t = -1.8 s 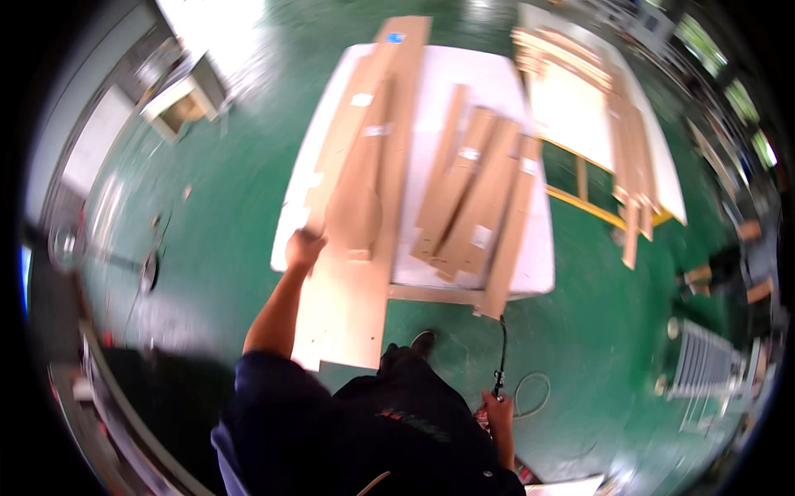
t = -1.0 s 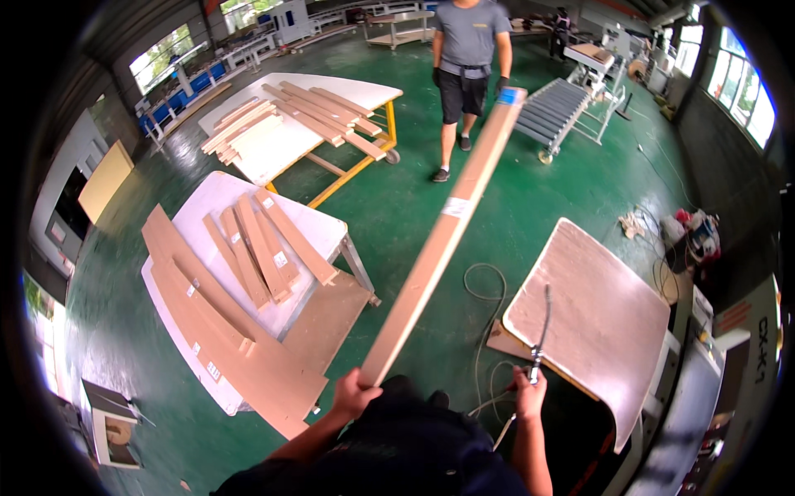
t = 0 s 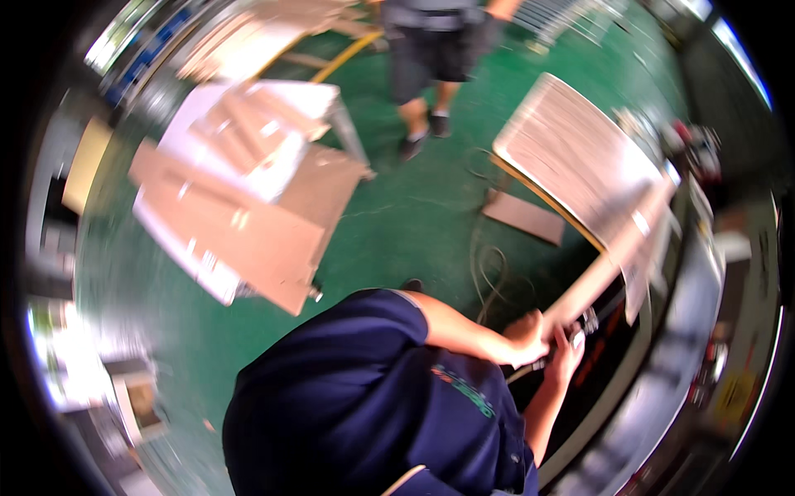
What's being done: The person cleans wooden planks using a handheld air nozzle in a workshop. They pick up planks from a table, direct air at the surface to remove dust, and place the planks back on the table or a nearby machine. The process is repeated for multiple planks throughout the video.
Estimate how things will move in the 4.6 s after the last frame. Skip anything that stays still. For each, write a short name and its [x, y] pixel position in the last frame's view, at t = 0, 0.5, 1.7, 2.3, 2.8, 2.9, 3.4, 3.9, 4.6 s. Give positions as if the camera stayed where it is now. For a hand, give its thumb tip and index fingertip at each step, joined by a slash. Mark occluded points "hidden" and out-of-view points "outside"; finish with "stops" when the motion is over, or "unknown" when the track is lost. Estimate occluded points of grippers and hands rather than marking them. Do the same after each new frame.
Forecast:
long narrow wooden plank with blue label: [621, 250] [642, 308] [678, 318] [678, 352] stops
long narrow wooden plank with blue label: hidden outside outside outside outside outside [580, 492] [622, 443] [622, 311]
handheld air nozzle with hose: [581, 327] [599, 360] [569, 457] [512, 483] [505, 467] [505, 471] [531, 455] [544, 455] [590, 399]
left hand: [545, 346]/[534, 324] [563, 368]/[559, 348] [650, 298]/[656, 287] [607, 420]/[619, 420] [546, 473]/[556, 476] [554, 466]/[564, 469] [599, 390]/[611, 393] [599, 338]/[614, 337] [563, 180]/[579, 169]
right hand: [556, 326]/[565, 324] [574, 367]/[585, 368] [576, 440]/[570, 442] [523, 470]/[517, 467] [510, 460]/[506, 457] [509, 463]/[505, 460] [530, 449]/[525, 446] [543, 442]/[537, 442] [584, 393]/[578, 397]

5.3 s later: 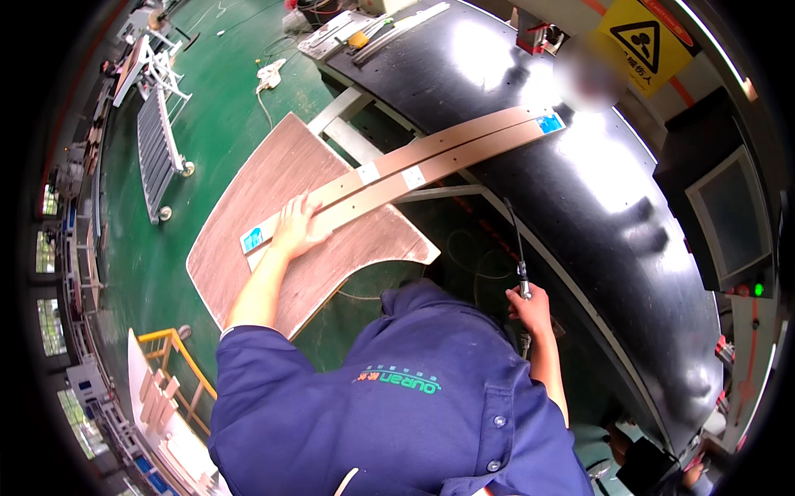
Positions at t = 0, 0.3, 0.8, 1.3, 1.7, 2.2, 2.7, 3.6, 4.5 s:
long narrow wooden plank with blue label: [381, 167] [385, 162] [387, 167] [388, 167] [389, 172] [403, 130] [419, 120] stops
long narrow wooden plank with blue label: [397, 185] [401, 178] [399, 182] [402, 182] [401, 186] [433, 131] [450, 122] [459, 128] [457, 129]
handheld air nozzle with hose: [523, 279] [519, 280] [519, 277] [522, 279] [520, 277] [524, 276] [529, 281] [540, 284] [544, 286]
left hand: [326, 239]/[316, 198] [330, 230]/[320, 197] [329, 233]/[320, 202] [330, 232]/[319, 202] [334, 241]/[321, 213] [381, 186]/[366, 163] [397, 175]/[380, 152] [411, 179]/[389, 157] [416, 169]/[399, 140]
right hand: [508, 292]/[511, 297] [504, 292]/[507, 297] [505, 289]/[508, 294] [508, 291]/[511, 297] [505, 291]/[509, 295] [510, 290]/[512, 295] [515, 292]/[516, 297] [526, 297]/[528, 301] [530, 298]/[531, 302]

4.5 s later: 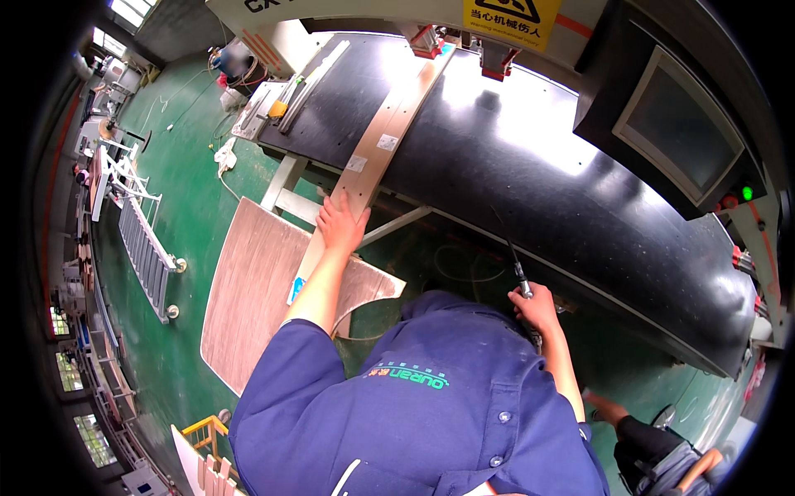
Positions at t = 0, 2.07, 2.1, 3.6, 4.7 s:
handheld air nozzle with hose: [522, 278] [521, 286] [521, 284] [416, 57] [392, 58]
right hand: [511, 294]/[515, 296] [509, 301]/[514, 304] [509, 299]/[514, 303] [399, 79]/[403, 87] [368, 78]/[370, 78]

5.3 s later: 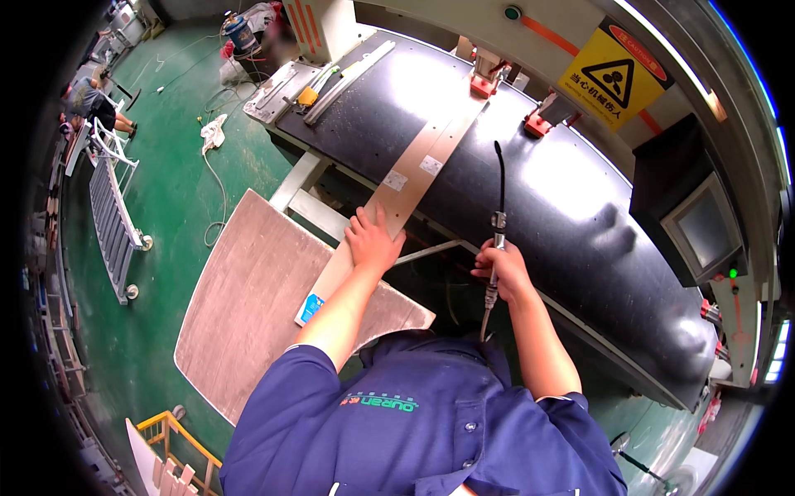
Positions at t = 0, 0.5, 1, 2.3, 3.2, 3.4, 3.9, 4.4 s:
handheld air nozzle with hose: [499, 231] [501, 285] [505, 316] [518, 298] [513, 299] [513, 297] stops
left hand: [400, 232]/[376, 203] [394, 232]/[371, 200] [395, 231]/[366, 194] [394, 229]/[366, 193] [387, 230]/[361, 192] stops
right hand: [481, 252]/[482, 249] [494, 305]/[498, 303] [494, 328]/[501, 331] [510, 311]/[516, 319] [507, 310]/[511, 316] [506, 308]/[511, 315] [504, 309]/[505, 312] [503, 310]/[504, 314]

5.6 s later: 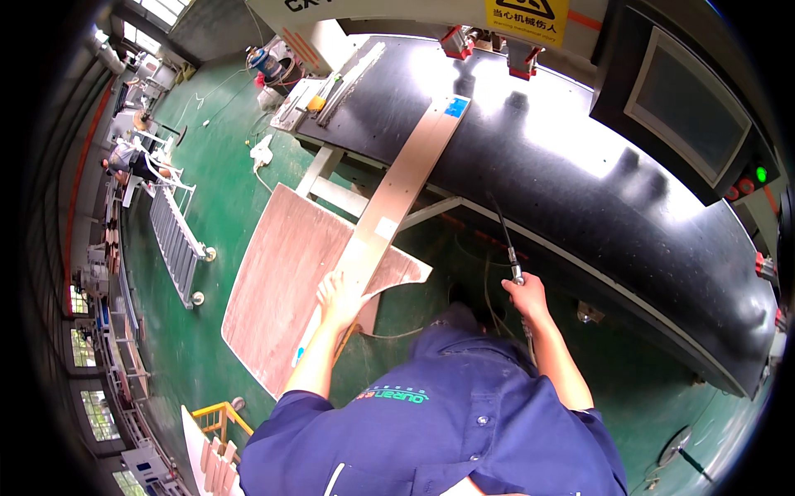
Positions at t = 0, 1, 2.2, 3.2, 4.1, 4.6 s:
long narrow wooden plank with blue label: [368, 223] [371, 233] [362, 239] [345, 261] [333, 284] [340, 269]
long narrow wooden plank with blue label: [383, 236] [387, 249] [381, 257] [364, 278] [358, 285] [368, 288]
handheld air nozzle with hose: [515, 265] [501, 267] [468, 192] [480, 210] [491, 235] [494, 239]
left hand: [368, 298]/[338, 267] [435, 132]/[437, 128] [440, 135]/[443, 132] [369, 268]/[340, 249] [367, 298]/[345, 289] [364, 309]/[345, 300]
right hand: [505, 282]/[512, 289] [489, 280]/[497, 289] [469, 211]/[470, 222] [472, 228]/[478, 234] [487, 256]/[497, 261] [487, 261]/[497, 266]

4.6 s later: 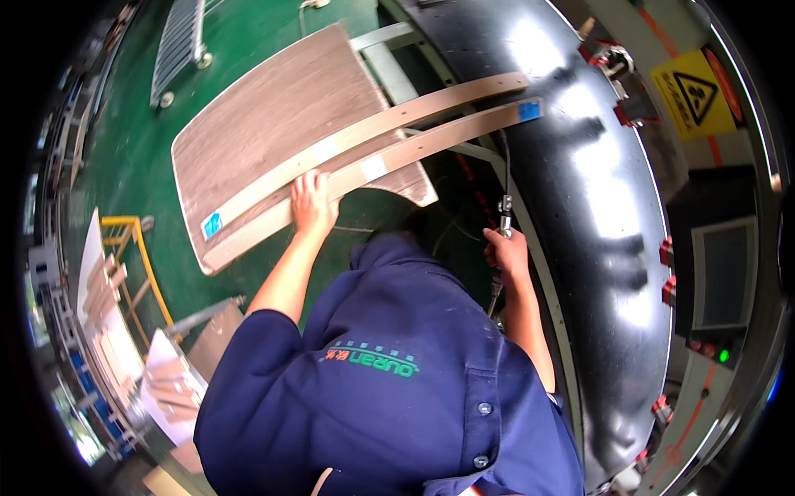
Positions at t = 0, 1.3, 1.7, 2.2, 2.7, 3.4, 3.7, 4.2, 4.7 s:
long narrow wooden plank with blue label: [342, 141] [344, 140] [342, 136] [336, 138] [332, 137] [344, 124] [361, 143] [357, 160] [351, 176]
handheld air nozzle with hose: [506, 216] [505, 224] [505, 228] [504, 230] [504, 228] [510, 234] [508, 234] [508, 234] [506, 223]
left hand: [338, 195]/[327, 174] [322, 164]/[314, 140] [319, 159]/[315, 137] [314, 159]/[307, 143] [314, 150]/[312, 135] [323, 152]/[313, 128] [332, 175]/[322, 151] [332, 187]/[321, 161] [345, 199]/[338, 168]
right hand: [486, 230]/[490, 239] [487, 236]/[492, 245] [488, 238]/[492, 249] [487, 241]/[492, 252] [487, 240]/[492, 251] [493, 244]/[497, 255] [491, 244]/[497, 254] [490, 244]/[496, 254] [485, 235]/[493, 244]

